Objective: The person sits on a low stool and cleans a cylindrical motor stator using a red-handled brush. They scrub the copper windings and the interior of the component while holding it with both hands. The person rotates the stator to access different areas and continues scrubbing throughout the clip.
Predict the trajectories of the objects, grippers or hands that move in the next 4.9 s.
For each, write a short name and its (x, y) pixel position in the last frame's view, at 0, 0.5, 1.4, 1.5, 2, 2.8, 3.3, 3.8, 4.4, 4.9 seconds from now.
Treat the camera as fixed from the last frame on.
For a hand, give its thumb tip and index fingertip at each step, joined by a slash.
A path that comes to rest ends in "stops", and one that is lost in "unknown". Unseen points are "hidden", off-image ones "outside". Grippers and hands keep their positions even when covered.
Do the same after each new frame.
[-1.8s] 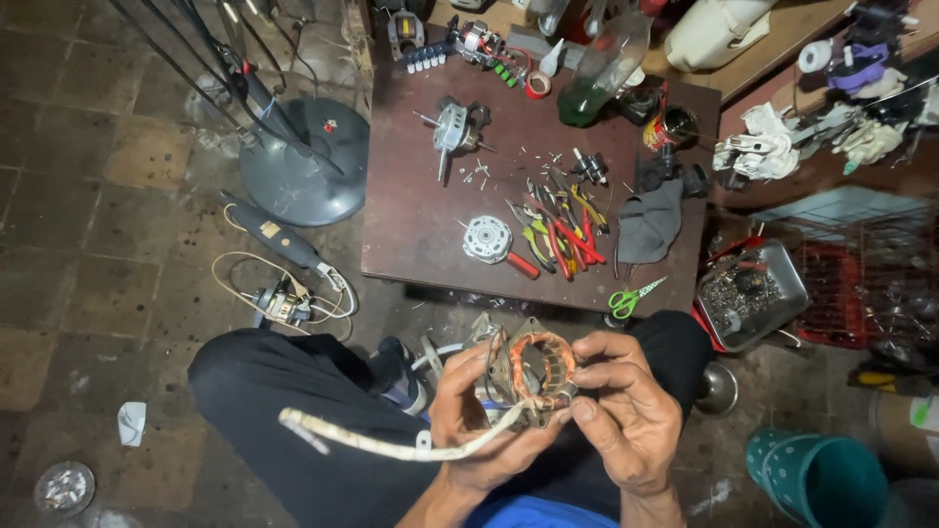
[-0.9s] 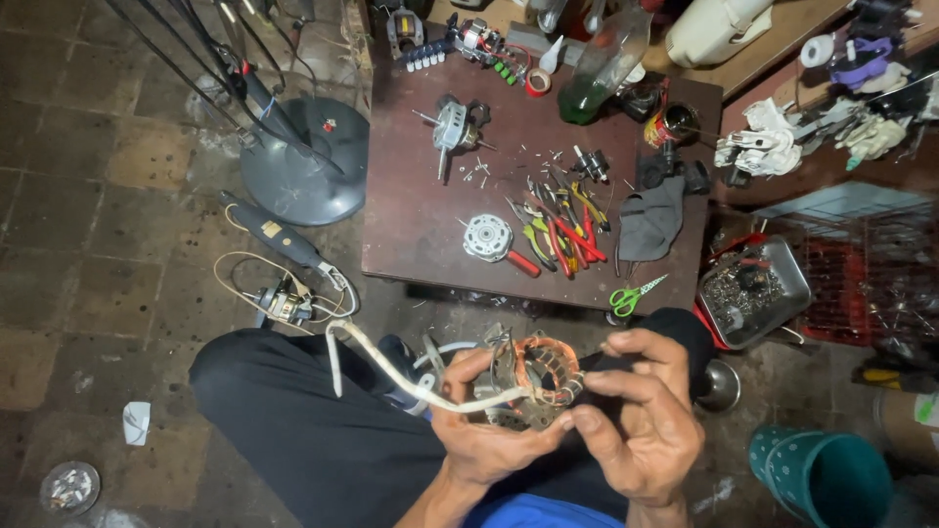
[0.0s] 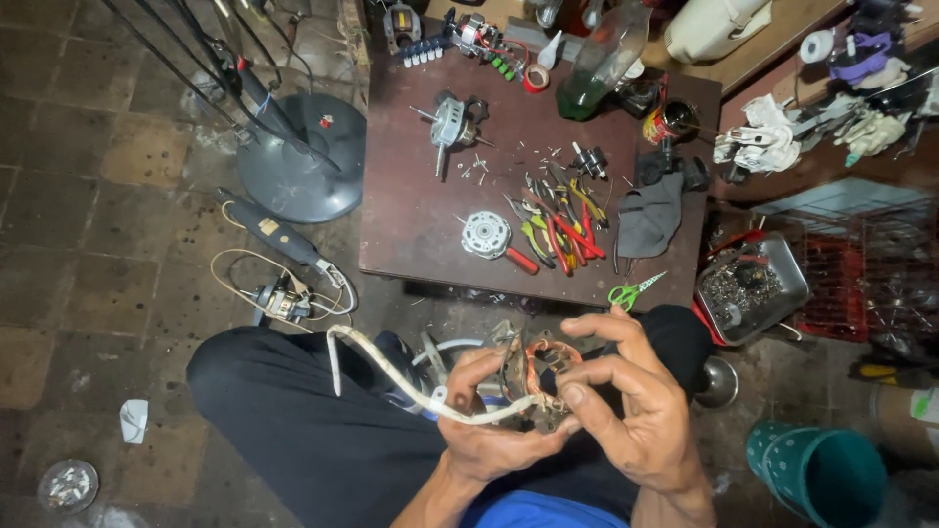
motor stator with copper windings and white lead: (537, 380) (541, 377) (547, 388) (547, 390) (547, 397) (553, 400) (561, 402) (561, 408) (558, 410) (555, 414)
left hand: (575, 421)/(495, 361) (567, 425)/(496, 355) (579, 431)/(532, 355) (578, 432)/(529, 357) (582, 445)/(529, 359) (580, 458)/(536, 362) (575, 458)/(538, 366) (560, 464)/(545, 360) stops
right hand: (569, 388)/(562, 390) (587, 397)/(576, 388) (577, 404)/(595, 375) (578, 405)/(595, 375) (580, 413)/(604, 375) (590, 432)/(611, 408) (592, 428)/(632, 422) (573, 430)/(576, 414) (573, 431)/(582, 413) (574, 434)/(593, 430)

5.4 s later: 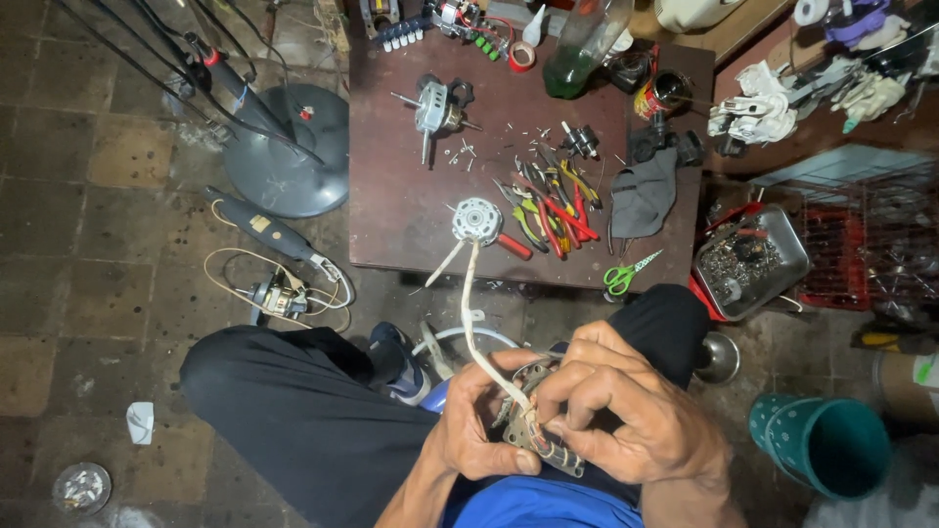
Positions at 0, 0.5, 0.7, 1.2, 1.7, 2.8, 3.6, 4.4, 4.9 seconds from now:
motor stator with copper windings and white lead: (538, 414) (536, 415) (536, 417) (533, 436) (509, 436) (518, 395) (529, 419) (525, 395) (524, 392)
left hand: (532, 463)/(541, 358) (530, 461)/(546, 359) (532, 463)/(546, 357) (487, 461)/(542, 366) (480, 458)/(536, 362) (508, 438)/(496, 344) (511, 354)/(557, 357) (485, 412)/(524, 323) (488, 414)/(536, 319)
right hand: (553, 428)/(575, 424) (551, 434)/(578, 432) (550, 433)/(577, 428) (575, 426)/(590, 412) (549, 445)/(545, 416) (507, 459)/(520, 432) (568, 479)/(575, 442) (558, 445)/(561, 407) (555, 437)/(560, 402)

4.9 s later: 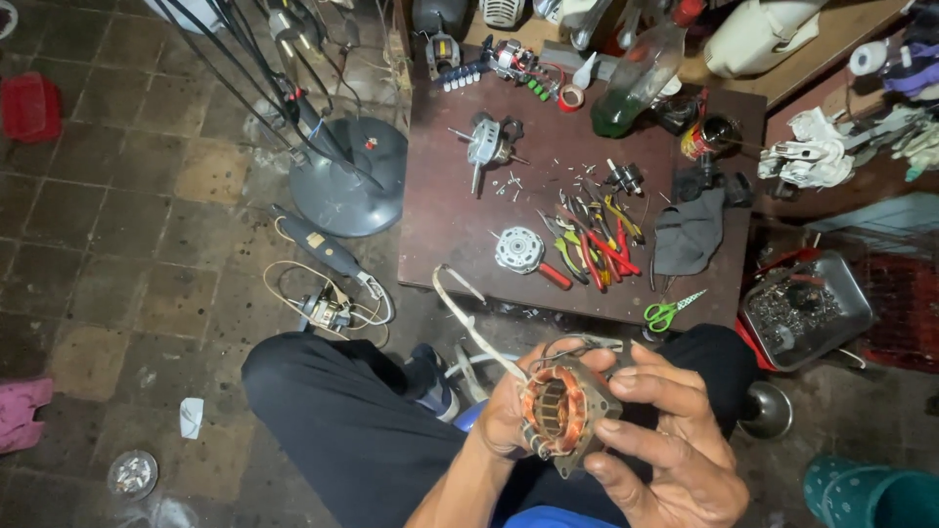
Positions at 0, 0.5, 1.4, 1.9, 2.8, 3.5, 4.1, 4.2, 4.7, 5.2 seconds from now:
motor stator with copper windings and white lead: (565, 412) (581, 404) (585, 408) (586, 406) (583, 404) (582, 402) (586, 414) (585, 415) (586, 413) (583, 398)
left hand: (528, 432)/(579, 346) (547, 439)/(592, 339) (557, 440)/(601, 340) (553, 435)/(610, 342) (555, 433)/(583, 337) (561, 442)/(553, 346) (542, 437)/(568, 371) (537, 437)/(570, 370) (538, 436)/(553, 372) (567, 450)/(551, 343)
right hand: (596, 455)/(602, 421) (620, 441)/(630, 402) (620, 456)/(628, 422) (620, 451)/(629, 412) (621, 447)/(630, 418) (623, 440)/(624, 422) (608, 452)/(597, 433) (607, 452)/(599, 434) (614, 472)/(609, 446) (623, 445)/(608, 420)

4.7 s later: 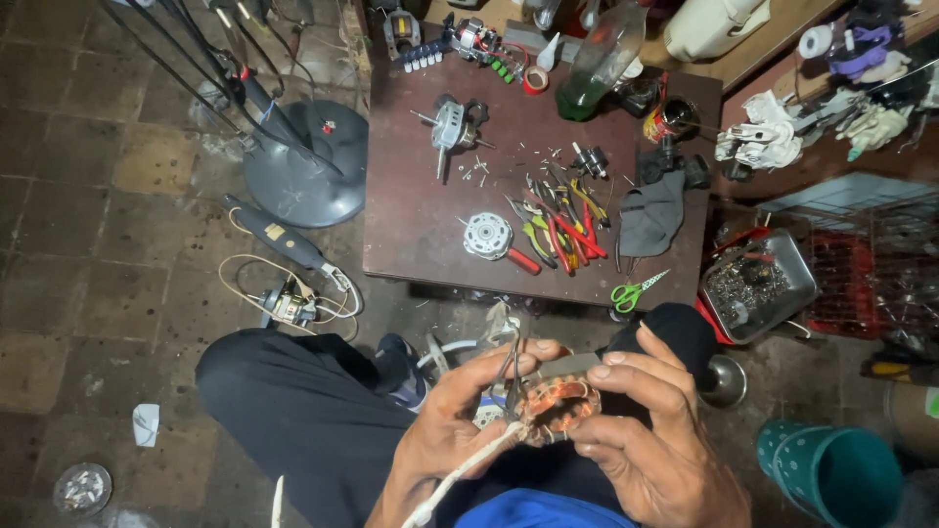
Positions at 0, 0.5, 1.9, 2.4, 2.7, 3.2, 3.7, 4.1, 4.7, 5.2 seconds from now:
motor stator with copper windings and white lead: (556, 400) (552, 385) (526, 357) (525, 357) (523, 354) (525, 353) (519, 355) (517, 357) (438, 341) (446, 333)
left hand: (508, 427)/(521, 360) (538, 438)/(519, 331) (543, 414)/(493, 322) (547, 411)/(486, 330) (550, 404)/(484, 328) (557, 396)/(489, 328) (553, 380)/(489, 333) (550, 375)/(482, 329) (417, 330)/(425, 312) (452, 350)/(420, 297)
right hand: (584, 457)/(580, 431) (593, 429)/(578, 405) (583, 377)/(584, 362) (583, 372)/(582, 354) (581, 366)/(581, 348) (584, 364)/(582, 346) (573, 362)/(574, 344) (580, 370)/(579, 364) (584, 272)/(590, 275) (573, 229)/(573, 222)

